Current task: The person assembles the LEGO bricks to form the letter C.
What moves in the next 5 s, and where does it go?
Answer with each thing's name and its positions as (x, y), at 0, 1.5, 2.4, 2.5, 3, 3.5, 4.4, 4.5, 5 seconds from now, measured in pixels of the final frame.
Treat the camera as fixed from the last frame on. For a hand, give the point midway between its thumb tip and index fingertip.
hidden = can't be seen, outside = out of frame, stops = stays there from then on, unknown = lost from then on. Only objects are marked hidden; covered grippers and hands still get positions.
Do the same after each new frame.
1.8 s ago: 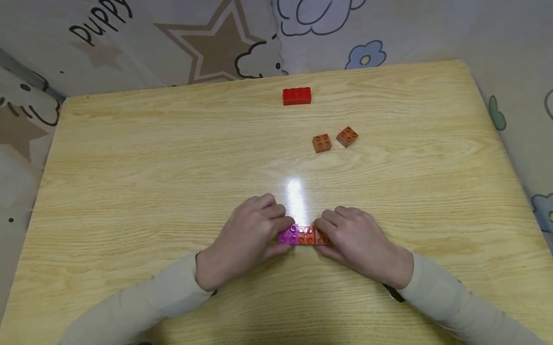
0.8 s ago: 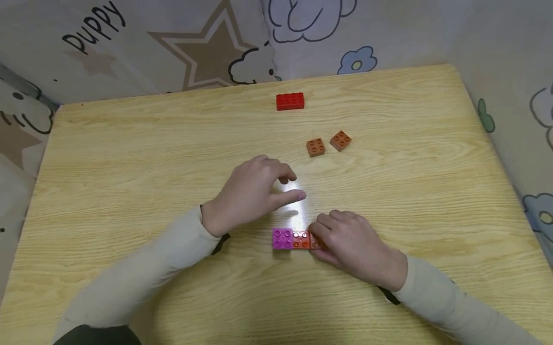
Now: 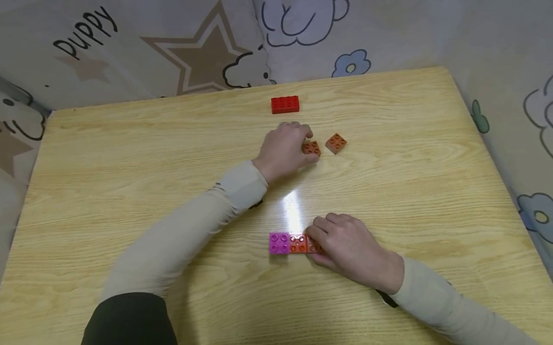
brown square LEGO brick: (311, 149) (286, 195) (278, 238) stops
left hand: (313, 149) (289, 198) (282, 240) stops

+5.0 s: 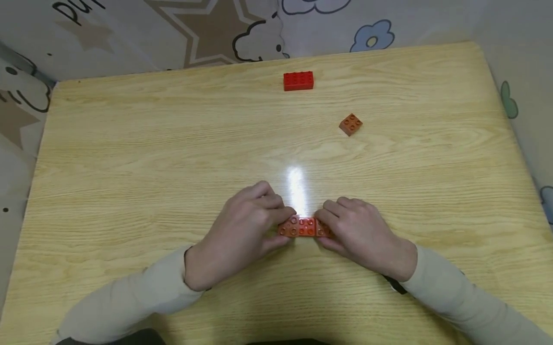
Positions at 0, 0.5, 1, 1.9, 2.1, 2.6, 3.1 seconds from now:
right hand: (317, 225) (317, 226) (317, 225) (318, 153) (310, 119) (297, 88) (289, 86)

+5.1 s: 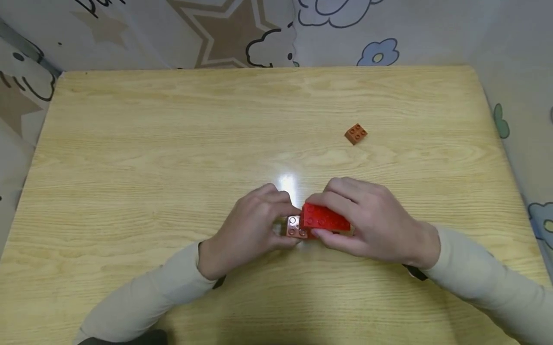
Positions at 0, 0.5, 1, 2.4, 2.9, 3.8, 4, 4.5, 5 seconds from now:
red rectangular LEGO brick: (326, 218) (321, 225) (317, 227) (322, 227) stops
brown square LEGO brick: (355, 134) (355, 134) (355, 134) (355, 134) (355, 134) (363, 133) (363, 134) (359, 152) (359, 184)
right hand: (309, 212) (306, 222) (303, 221) (327, 184) (350, 125) (354, 136) (353, 138) (348, 155) (345, 186)

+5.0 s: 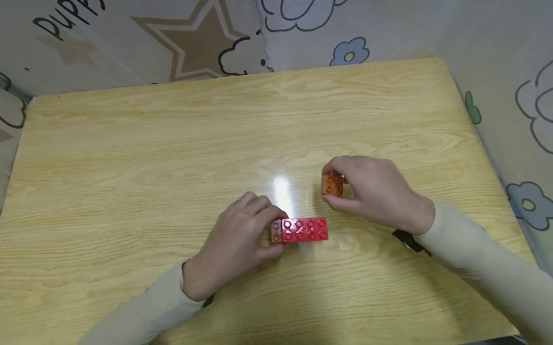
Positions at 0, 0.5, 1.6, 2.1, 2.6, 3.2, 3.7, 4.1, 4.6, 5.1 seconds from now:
brown square LEGO brick: (333, 184) (332, 215) (333, 226) (332, 225) (331, 223) (331, 224) hidden hidden hidden hidden
left hand: (283, 232) (284, 231) (294, 232) stops
right hand: (324, 186) (322, 215) (313, 232) (315, 228) (317, 225) (321, 226) (319, 221) (323, 216) (315, 212) (325, 213)

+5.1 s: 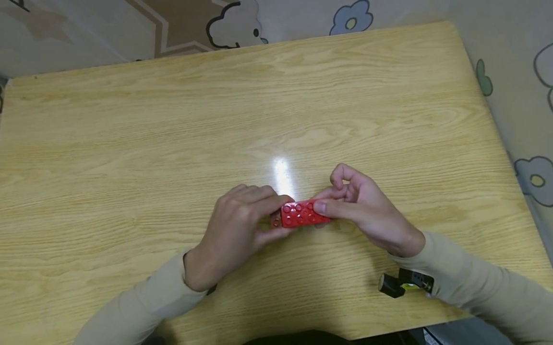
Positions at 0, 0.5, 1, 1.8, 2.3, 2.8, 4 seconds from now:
brown square LEGO brick: (276, 219) (276, 219) (276, 219) (276, 220) (275, 215) (266, 171) (272, 164)
red rectangular LEGO brick: (305, 213) (305, 213) (305, 213) (306, 214) (305, 210) (291, 160) (288, 151)
brown square LEGO brick: hidden hidden hidden (333, 210) (332, 208) (313, 169) (306, 159)
left hand: (293, 216) (293, 216) (292, 215) (291, 216) (292, 213) (280, 169) (278, 160)
right hand: (325, 198) (316, 200) (322, 200) (326, 202) (311, 213) (308, 199) (308, 192)

